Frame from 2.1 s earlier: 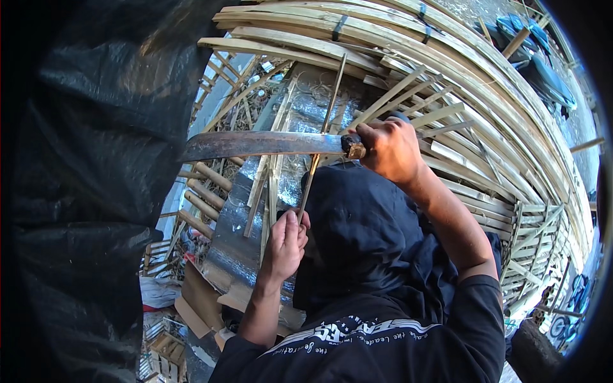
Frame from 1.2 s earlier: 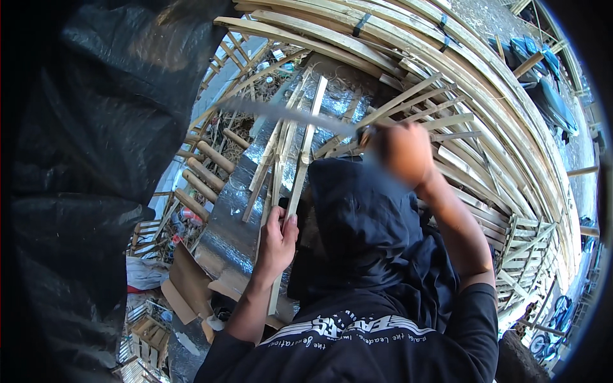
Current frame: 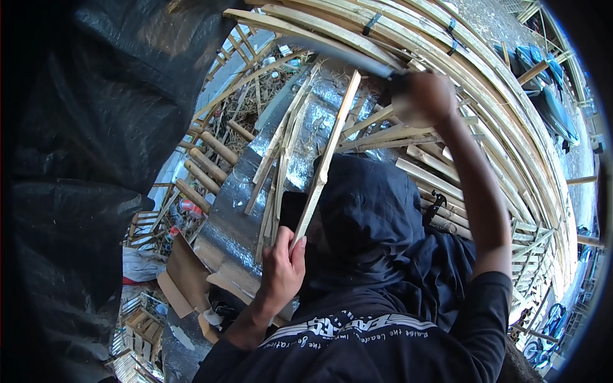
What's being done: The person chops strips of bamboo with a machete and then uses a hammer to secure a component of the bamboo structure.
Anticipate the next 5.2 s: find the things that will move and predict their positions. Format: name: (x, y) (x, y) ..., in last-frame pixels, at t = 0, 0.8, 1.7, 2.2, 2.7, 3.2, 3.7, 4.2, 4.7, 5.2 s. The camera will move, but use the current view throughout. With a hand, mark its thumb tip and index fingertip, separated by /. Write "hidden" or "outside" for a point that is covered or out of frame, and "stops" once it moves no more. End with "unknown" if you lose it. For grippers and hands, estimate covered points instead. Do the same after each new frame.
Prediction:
machete: (347, 57) (289, 145) (425, 61) (327, 128) (334, 126) (436, 65) (401, 69) (393, 140) (418, 145) (447, 136)
flat bamboo strip: (329, 155) (315, 143) (312, 162) (330, 165) (346, 177) (296, 174) (273, 168) (255, 170) (291, 174) (358, 218)
left hand: (303, 237)/(294, 245) (296, 216)/(289, 224) (289, 232)/(286, 240) (313, 229)/(308, 236) (325, 246)/(319, 252) (296, 243)/(297, 247) (271, 195)/(282, 190) (243, 159)/(240, 154) (280, 174)/(284, 172) (268, 248)/(273, 217)
right hand: (415, 87)/(411, 85) (353, 157)/(357, 153) (446, 89)/(450, 86) (395, 157)/(391, 147) (404, 149)/(405, 142) (451, 99)/(455, 99) (416, 123)/(423, 131) (387, 206)/(383, 195) (394, 211)/(392, 212) (441, 207)/(439, 206)

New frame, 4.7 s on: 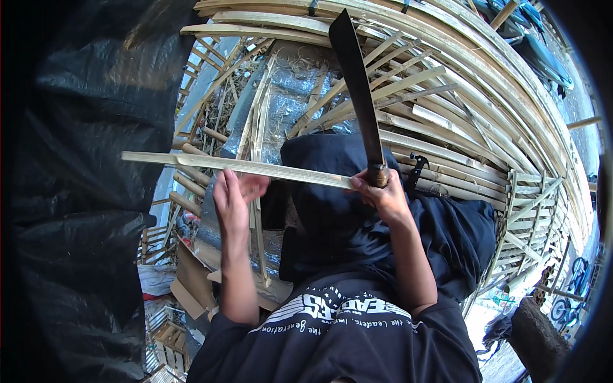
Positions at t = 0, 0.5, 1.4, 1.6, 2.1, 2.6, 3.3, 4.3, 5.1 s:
machete: (364, 107) (396, 90) (264, 161) (234, 177) (215, 188) (247, 120) (228, 162) (240, 123) (236, 147)
flat bamboo strip: (241, 167) (313, 195) (299, 103) (258, 104) (225, 127) (254, 145) (250, 141) (262, 154) (247, 164)
left hand: (230, 169)/(236, 166) (237, 237)/(239, 209) (301, 209)/(292, 202) (273, 207)/(263, 204) (253, 212)/(242, 213) (271, 229)/(263, 228) (269, 228)/(257, 229) (273, 251)/(261, 252) (267, 248)/(257, 252)
right hand: (352, 181)/(352, 182) (407, 167)/(407, 166) (334, 174)/(341, 169) (297, 175)/(303, 166) (274, 173)/(278, 163) (310, 123)/(313, 117) (279, 149)/(290, 138) (305, 110)/(303, 101) (295, 131)/(298, 127)

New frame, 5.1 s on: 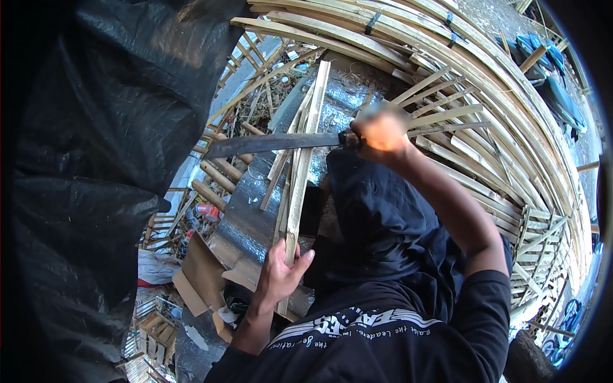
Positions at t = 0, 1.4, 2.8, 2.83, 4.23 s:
machete: (292, 142) (447, 184) (497, 169) stops
flat bamboo strip: (304, 161) (443, 189) (474, 214) (475, 214) (481, 207)
left hand: (311, 249)/(297, 252) (420, 241)/(408, 242) (441, 269)/(433, 265) (441, 268)/(433, 264) (449, 257)/(438, 254)
right hand: (356, 139)/(357, 135) (461, 238)/(466, 236) (505, 215)/(506, 212) (504, 215)/(504, 212) (504, 220)/(505, 217)

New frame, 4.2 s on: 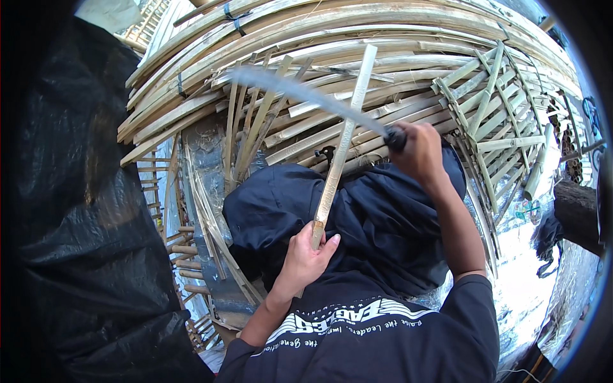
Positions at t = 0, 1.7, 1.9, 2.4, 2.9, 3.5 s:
machete: (326, 102) (511, 199) (508, 201) (506, 173) (484, 64) (459, 60)
flat bamboo strip: (340, 158) (323, 150) (320, 157) (320, 161) (309, 163) (315, 159)
left hand: (338, 237)/(321, 243) (324, 223)/(315, 227) (322, 225)/(314, 229) (323, 225)/(314, 230) (315, 222)/(306, 227) (321, 216)/(311, 221)
right hand: (391, 137)/(392, 132) (493, 216)/(492, 227) (489, 222)/(489, 231) (491, 197)/(492, 208) (484, 92)/(495, 102) (472, 85)/(474, 79)

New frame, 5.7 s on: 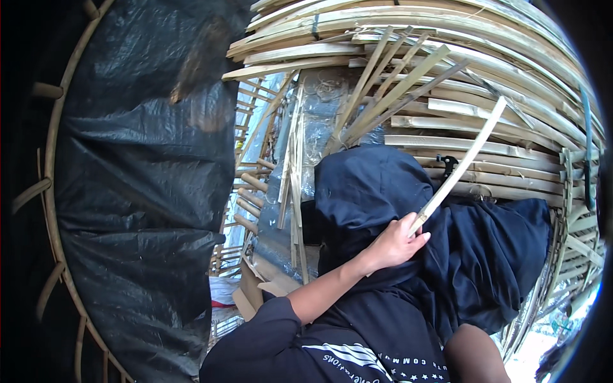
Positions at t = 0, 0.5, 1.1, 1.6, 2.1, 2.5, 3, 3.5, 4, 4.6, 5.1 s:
flat bamboo strip: (456, 174) (446, 180) (444, 178) (411, 151) (415, 155) (416, 156) (416, 158) (416, 158) (416, 159) (441, 121) (442, 108)
left hand: (427, 236)/(415, 233) (424, 235)/(412, 233) (421, 238)/(411, 234) (402, 221)/(393, 215) (402, 223)/(393, 218) (403, 223)/(394, 217) (403, 224)/(395, 218) (403, 223)/(395, 217) (402, 222)/(394, 217) (408, 174)/(413, 178) (411, 159)/(411, 162)

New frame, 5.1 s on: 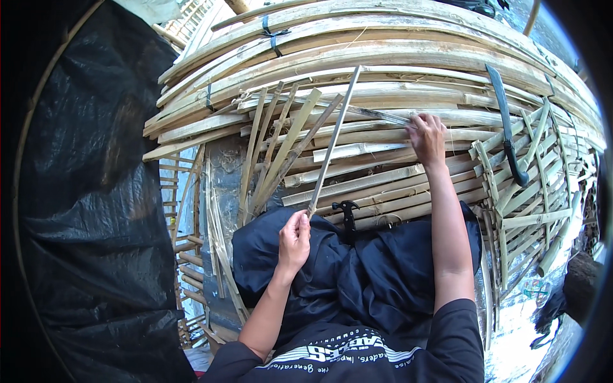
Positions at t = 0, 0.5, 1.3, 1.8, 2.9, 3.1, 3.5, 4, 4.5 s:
flat bamboo strip: (329, 156) (329, 164) (339, 139) (335, 137) (337, 143) (336, 146) (339, 149) (343, 155) (345, 156)
partly built frame of bamboo slats: (285, 137) (291, 140) (294, 108) (296, 108) (296, 119) stops
left hand: (305, 217)/(309, 216) (307, 226)/(310, 224) (313, 186)/(309, 176) (312, 185)/(307, 176) (317, 191)/(313, 182) (318, 192)/(314, 184) (322, 193)/(318, 188) (331, 197)/(327, 194) (333, 198)/(329, 192)
right hand: (407, 128)/(410, 117) (380, 123)/(388, 117) (385, 86)/(393, 83) (387, 85)/(389, 68) (385, 86)/(373, 69) (386, 87)/(370, 72) (392, 86)/(370, 75) (392, 83)/(368, 73) (386, 86)/(371, 74)

